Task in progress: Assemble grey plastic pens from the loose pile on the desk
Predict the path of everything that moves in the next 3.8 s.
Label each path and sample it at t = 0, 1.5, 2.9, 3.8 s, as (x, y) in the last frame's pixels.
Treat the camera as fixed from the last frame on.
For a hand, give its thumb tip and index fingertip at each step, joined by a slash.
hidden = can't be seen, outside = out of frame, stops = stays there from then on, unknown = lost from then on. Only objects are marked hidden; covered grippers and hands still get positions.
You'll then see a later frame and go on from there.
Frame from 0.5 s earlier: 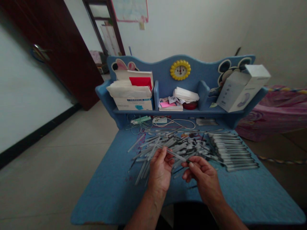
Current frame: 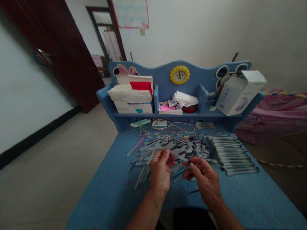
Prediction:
grey translucent pen barrel: (178, 156) (174, 143) (175, 146) (176, 147)
small dark pen tip: (189, 162) (182, 145) (185, 151) (186, 153)
left hand: (170, 150)/(169, 152) (165, 138)/(165, 138) (169, 140)/(170, 141) (171, 141)/(172, 142)
right hand: (190, 164)/(190, 162) (182, 144)/(183, 155) (185, 151)/(185, 155) (185, 152)/(186, 159)

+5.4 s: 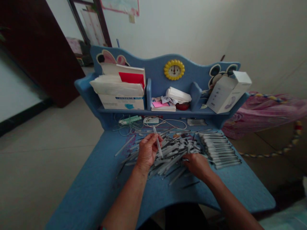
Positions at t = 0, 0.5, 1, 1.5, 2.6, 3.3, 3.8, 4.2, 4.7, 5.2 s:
grey translucent pen barrel: (158, 142) (159, 143) (165, 148) (168, 148) (174, 153) (177, 156) (179, 157) (177, 151) hidden hidden
small dark pen tip: (162, 157) (163, 158) (168, 163) hidden hidden hidden hidden hidden hidden hidden
grey pen cap: hidden hidden (187, 156) (182, 155) (186, 144) (183, 150) (183, 153) hidden hidden hidden
left hand: (158, 136)/(158, 137) (159, 136)/(160, 139) (166, 140)/(167, 143) (171, 145)/(171, 149) (177, 153)/(178, 157) (178, 157)/(177, 163) (180, 158)/(178, 163) (177, 150)/(178, 157) (171, 143)/(173, 144) (162, 138)/(164, 141)

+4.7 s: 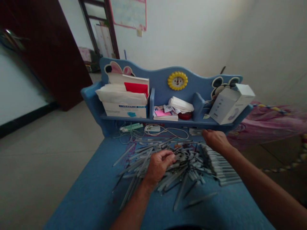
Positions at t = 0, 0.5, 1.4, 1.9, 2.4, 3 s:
left hand: (174, 155)/(175, 156) (164, 149)/(167, 152) (155, 144)/(157, 148) (156, 143)/(157, 146) (139, 140)/(139, 142) (125, 142)/(127, 143)
right hand: (205, 136)/(205, 137) (199, 139)/(200, 135) (183, 143)/(182, 139) (208, 140)/(207, 136) (201, 139)/(201, 136) (171, 144)/(170, 142)

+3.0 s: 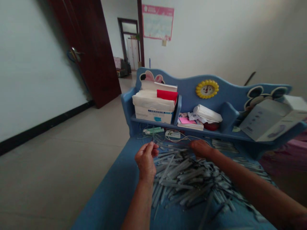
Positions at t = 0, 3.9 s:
left hand: (153, 143)/(154, 145) (161, 153)/(158, 153)
right hand: (193, 151)/(192, 149) (230, 151)/(228, 148)

